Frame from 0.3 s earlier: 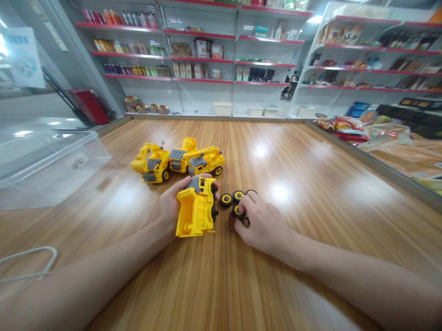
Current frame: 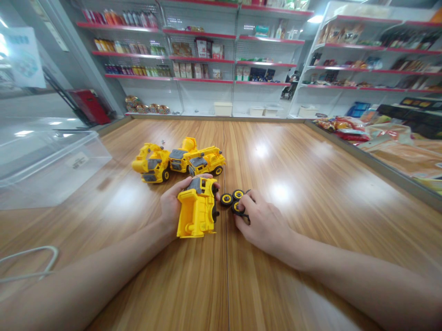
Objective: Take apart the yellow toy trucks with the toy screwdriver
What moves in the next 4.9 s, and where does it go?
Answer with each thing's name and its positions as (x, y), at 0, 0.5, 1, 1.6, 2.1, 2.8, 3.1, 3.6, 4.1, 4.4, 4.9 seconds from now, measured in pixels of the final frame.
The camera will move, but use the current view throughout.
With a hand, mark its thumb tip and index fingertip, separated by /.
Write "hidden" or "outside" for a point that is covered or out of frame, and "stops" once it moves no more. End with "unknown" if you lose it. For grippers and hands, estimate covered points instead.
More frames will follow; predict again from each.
yellow toy dump truck body: (205, 200) (209, 198) (217, 204) (210, 238) (219, 209) (214, 250) (204, 256) (211, 250) (205, 260) (207, 260) (213, 251)
yellow dump bed: (193, 215) (202, 223) (227, 222) (234, 231) (227, 190) (212, 222) (208, 226) (211, 223) (210, 230) (211, 230) (214, 222)
black toy screwdriver: (245, 219) (244, 220) (245, 219) (249, 216) (255, 218) (247, 212) (247, 204) (248, 217) (247, 222) (246, 224) (239, 211)
small gray toy screw: hidden hidden hidden (242, 246) (240, 185) (220, 208) (223, 213) (231, 209) (230, 218) stops
left hand: (193, 179)/(210, 178) (200, 186)/(216, 180) (206, 186)/(217, 176) (203, 196)/(230, 194) (200, 189)/(212, 184) (218, 225)/(235, 189) (221, 218)/(231, 207) (222, 215)/(226, 211) (215, 223)/(222, 221) (216, 222)/(220, 222) (220, 216)/(222, 216)
right hand: (240, 214)/(242, 210) (234, 219)/(236, 219) (237, 219)/(242, 225) (233, 218)/(248, 231) (254, 200)/(243, 199) (234, 216)/(227, 213) (247, 207)/(246, 216) (239, 215)/(243, 226) (236, 223)/(242, 233) (236, 222)/(244, 233) (237, 212)/(236, 213)

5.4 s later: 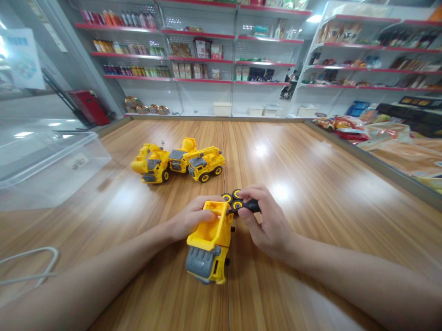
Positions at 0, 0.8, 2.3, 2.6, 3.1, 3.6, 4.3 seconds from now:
yellow toy dump truck body: (209, 255) (209, 255) (208, 255) (207, 255) (209, 254) (209, 257) (216, 241)
yellow dump bed: (210, 225) (209, 226) (208, 226) (207, 226) (209, 225) (209, 226) (204, 219)
black toy screwdriver: (249, 207) (252, 206) (248, 207) (242, 208) (237, 211) (240, 217) (258, 200)
small gray toy screw: (229, 211) (228, 211) (228, 211) (227, 211) (227, 211) (229, 212) (242, 192)
left hand: (218, 219)/(228, 213) (215, 220)/(227, 214) (214, 219)/(225, 214) (214, 219)/(224, 214) (214, 220)/(223, 214) (217, 220)/(222, 216) (208, 210)/(221, 199)
right hand: (244, 210)/(243, 198) (248, 210)/(248, 191) (243, 210)/(239, 204) (239, 214)/(232, 207) (237, 215)/(231, 211) (234, 219)/(232, 216) (244, 197)/(243, 194)

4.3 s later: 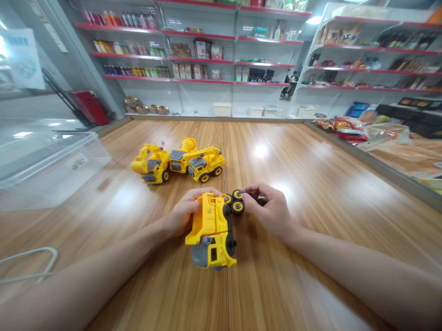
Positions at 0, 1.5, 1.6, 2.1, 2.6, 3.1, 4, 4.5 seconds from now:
yellow toy dump truck body: (216, 242) (224, 256) (224, 256) (223, 259) (227, 258) (225, 257) (225, 257) (209, 271)
yellow dump bed: (204, 219) (208, 225) (207, 225) (206, 229) (214, 225) (215, 224) (216, 221) (211, 229)
black toy screwdriver: (258, 200) (245, 237) (243, 237) (242, 237) (246, 237) (247, 241) (253, 234) (246, 246)
left hand: (208, 210)/(221, 199) (209, 223)/(220, 211) (207, 224)/(215, 214) (202, 226)/(212, 217) (202, 239)/(224, 213) (206, 248)/(223, 213) (218, 242)/(235, 207) (212, 232)/(231, 221)
right hand: (244, 197)/(243, 195) (236, 242)/(231, 242) (236, 243)/(229, 242) (235, 242)/(225, 241) (240, 240)/(228, 241) (238, 244)/(228, 241) (242, 241)/(240, 237) (241, 246)/(243, 254)

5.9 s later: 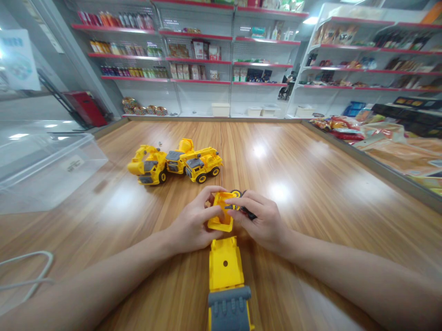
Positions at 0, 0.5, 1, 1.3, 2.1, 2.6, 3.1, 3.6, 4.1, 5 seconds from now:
yellow dump bed: (221, 211) (232, 207) (249, 178) (243, 183) (243, 184) (240, 182) (240, 182) (240, 183) (235, 187) (236, 186)
black toy screwdriver: (246, 212) (250, 206) (263, 178) (256, 186) (255, 190) (253, 194) (252, 193) (249, 197) (247, 198) hidden
black and yellow toy wheel: (224, 199) (224, 199) (224, 199) (224, 199) (226, 202) (228, 204) (227, 204) (227, 204) (223, 210) (221, 210)
left hand: (224, 226)/(223, 222) (227, 225)/(220, 203) (225, 215)/(230, 208) (226, 218)/(233, 208) (224, 220)/(236, 210) (223, 223)/(233, 221) (224, 222)/(231, 224) (224, 219)/(238, 213) (224, 219)/(239, 221) (223, 218)/(229, 200)
right hand: (233, 211)/(227, 201) (242, 203)/(237, 203) (257, 178)/(255, 183) (250, 184)/(248, 191) (248, 190)/(246, 191) (246, 194)/(240, 193) (250, 193)/(241, 189) (246, 198)/(236, 185) (243, 197)/(234, 193) (230, 224)/(229, 192)

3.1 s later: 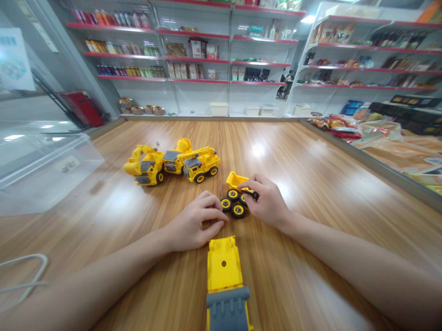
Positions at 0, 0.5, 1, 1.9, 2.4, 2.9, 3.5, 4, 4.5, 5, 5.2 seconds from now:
yellow toy dump truck body: (226, 284) (226, 284) (226, 284) (226, 284) (226, 284) (226, 284) (226, 284) (225, 287) (211, 209) (205, 195) (209, 194)
black toy screwdriver: (250, 192) (247, 196) (245, 197) hidden hidden hidden (251, 201) (241, 242) (249, 196) (251, 206) (248, 207)
black and yellow toy wheel: (226, 204) (226, 204) (221, 210) (219, 210) (218, 209) (221, 211) stops
left hand: (222, 222)/(230, 224) (222, 219)/(236, 212) (222, 219)/(237, 221) (221, 217)/(227, 200) (223, 217)/(228, 204) (217, 221)/(228, 202) (215, 215)/(226, 200) (211, 211)/(223, 202) unknown
right hand: (248, 192)/(239, 189) (245, 197)/(234, 185) (241, 196)/(232, 192) (228, 224)/(227, 191) (229, 218)/(229, 196) (230, 218)/(229, 195) (236, 208)/(233, 199) (234, 252)/(229, 248) (240, 205)/(244, 211) (238, 202)/(232, 207) (239, 209)/(231, 204)

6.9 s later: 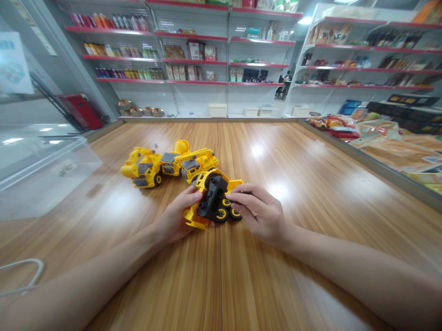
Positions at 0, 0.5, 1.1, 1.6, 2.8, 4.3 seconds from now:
black toy screwdriver: (240, 195) (231, 213) (239, 205) stops
left hand: (202, 195)/(212, 189) (202, 198)/(213, 191) (211, 218)/(216, 192) (208, 218)/(214, 198) (213, 219)/(207, 187) (214, 217)/(210, 186)
right hand: (239, 207)/(230, 195) (228, 227)/(227, 208) (232, 210)/(229, 203) (232, 215)/(227, 206) (238, 213)/(233, 201) (235, 216)/(229, 192)

